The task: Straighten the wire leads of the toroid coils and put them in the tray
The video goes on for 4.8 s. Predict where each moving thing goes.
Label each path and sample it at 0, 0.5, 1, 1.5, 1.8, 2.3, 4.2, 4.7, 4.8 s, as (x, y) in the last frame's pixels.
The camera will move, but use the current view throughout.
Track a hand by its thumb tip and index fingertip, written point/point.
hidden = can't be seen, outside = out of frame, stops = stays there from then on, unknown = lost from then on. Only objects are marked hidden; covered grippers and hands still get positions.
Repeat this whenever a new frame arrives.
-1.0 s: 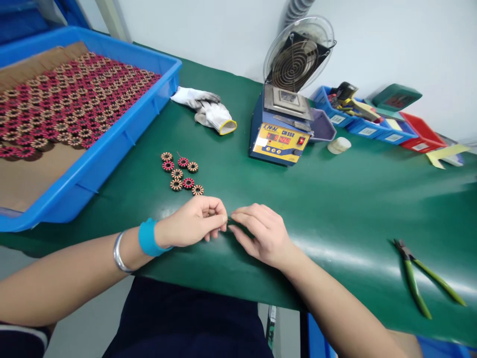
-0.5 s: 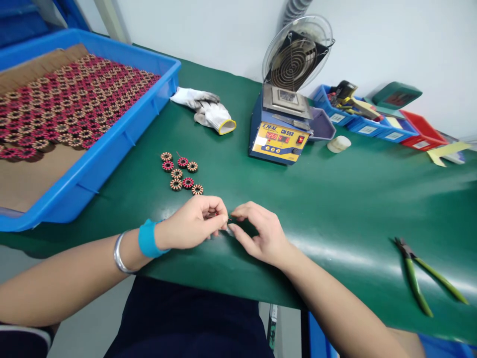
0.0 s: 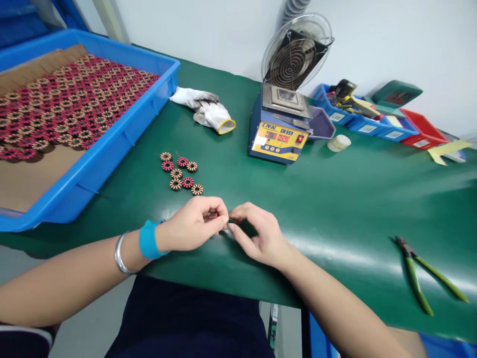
red wound toroid coil: (212, 215) (218, 212) (223, 209) (227, 202) (225, 203) (227, 203) hidden (423, 323) (430, 329)
left hand: (228, 221)/(223, 228) (226, 204)/(227, 212) (229, 210)/(238, 201) (232, 205)/(232, 187) (232, 211)/(230, 187) (234, 210)/(231, 189) unknown
right hand: (231, 222)/(232, 226) (251, 200)/(251, 207) (236, 211)/(237, 220) (250, 196)/(247, 210) (238, 203)/(241, 219) (256, 193)/(255, 202) (430, 330)/(426, 328) (446, 327)/(447, 329) (466, 339)/(469, 343)

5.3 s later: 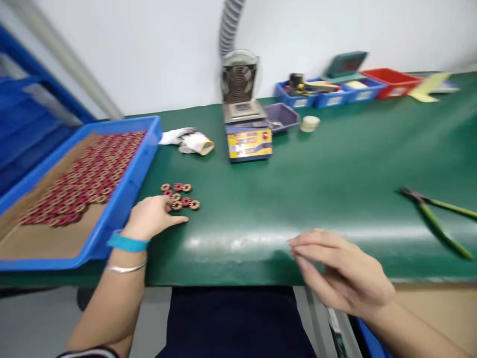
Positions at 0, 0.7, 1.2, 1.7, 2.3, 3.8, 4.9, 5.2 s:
copper wound toroid coil: (177, 205) (211, 219) (215, 224) (211, 216) (213, 212) (216, 217) stops
left hand: (183, 219)/(168, 215) (215, 224)/(215, 213) (216, 224)/(217, 221) (215, 221)/(214, 211) (215, 217)/(215, 207) (215, 218)/(218, 215) stops
right hand: (298, 252)/(288, 254) (215, 233)/(214, 217) (217, 220)/(220, 224) (226, 197)/(231, 204) (218, 216)/(220, 220) (220, 210)/(227, 214) (220, 230)/(223, 231) (219, 217)/(220, 208)

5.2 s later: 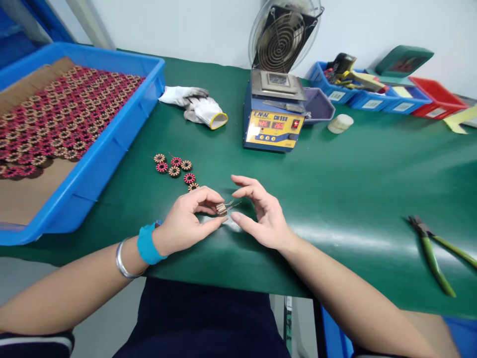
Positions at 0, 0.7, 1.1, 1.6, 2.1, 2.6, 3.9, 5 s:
copper wound toroid coil: (221, 209) (222, 210) (224, 211) (223, 207) (223, 209) (220, 203) (212, 218) (207, 219)
left hand: (225, 216)/(225, 208) (223, 218)/(229, 206) (223, 216)/(230, 210) (225, 215)/(230, 201) (225, 218)/(228, 206) (224, 213)/(224, 199) (228, 228)/(224, 225) (222, 224)/(218, 229)
right hand: (231, 214)/(233, 203) (240, 204)/(242, 206) (250, 190)/(254, 203) (231, 210)/(232, 215) (230, 209)/(229, 212) (237, 211)/(233, 202) (235, 224)/(230, 229) (230, 220)/(228, 228)

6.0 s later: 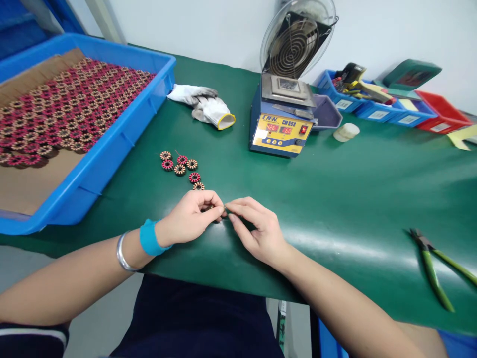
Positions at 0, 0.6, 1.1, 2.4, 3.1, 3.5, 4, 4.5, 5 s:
copper wound toroid coil: (211, 209) (209, 210) hidden hidden (208, 219) hidden hidden hidden (216, 208)
left hand: (226, 210)/(223, 215) (226, 213)/(223, 218) (225, 222)/(222, 233) (224, 225)/(220, 236) (222, 221)/(219, 230) (222, 223)/(218, 235) (224, 224)/(219, 234) (225, 214)/(222, 221) (217, 210)/(228, 197)
right hand: (232, 215)/(222, 211) (234, 215)/(223, 212) (228, 216)/(232, 229) (226, 222)/(231, 233) (229, 223)/(229, 224) (227, 218)/(231, 232) (228, 219)/(230, 232) (243, 206)/(244, 216) (228, 214)/(226, 219)

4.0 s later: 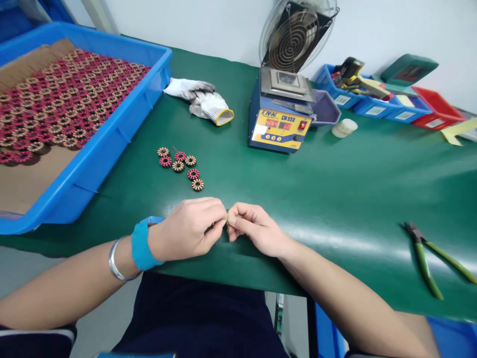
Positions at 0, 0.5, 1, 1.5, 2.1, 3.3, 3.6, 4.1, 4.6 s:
copper wound toroid coil: hidden hidden (216, 204) (224, 197) (222, 197) (223, 194) (225, 202) (223, 223) (231, 214)
left hand: (224, 220)/(219, 230) (225, 210)/(222, 217) (217, 206)/(228, 193) (226, 192)/(224, 171) (228, 204)/(223, 171) (233, 201)/(221, 192) (237, 212)/(216, 208) (234, 208)/(203, 225) (228, 212)/(202, 218)
right hand: (228, 215)/(230, 228) (243, 202)/(244, 211) (228, 210)/(225, 215) (229, 208)/(232, 209) (246, 190)/(249, 202) (222, 208)/(230, 202) (227, 212)/(228, 203) (218, 239)/(223, 222) (224, 230)/(230, 214)

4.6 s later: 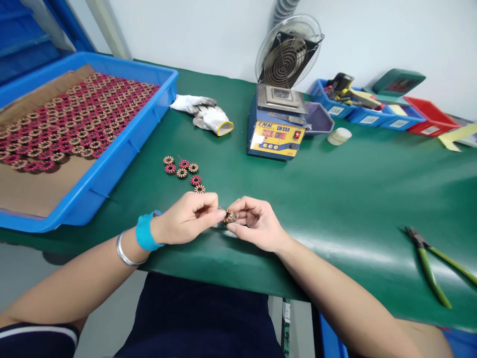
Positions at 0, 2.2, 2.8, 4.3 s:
copper wound toroid coil: (200, 189) (200, 189) (221, 204) (224, 209)
left hand: (227, 214)/(203, 220) (192, 195)/(180, 182) (221, 213)/(224, 204) (225, 216)/(226, 211)

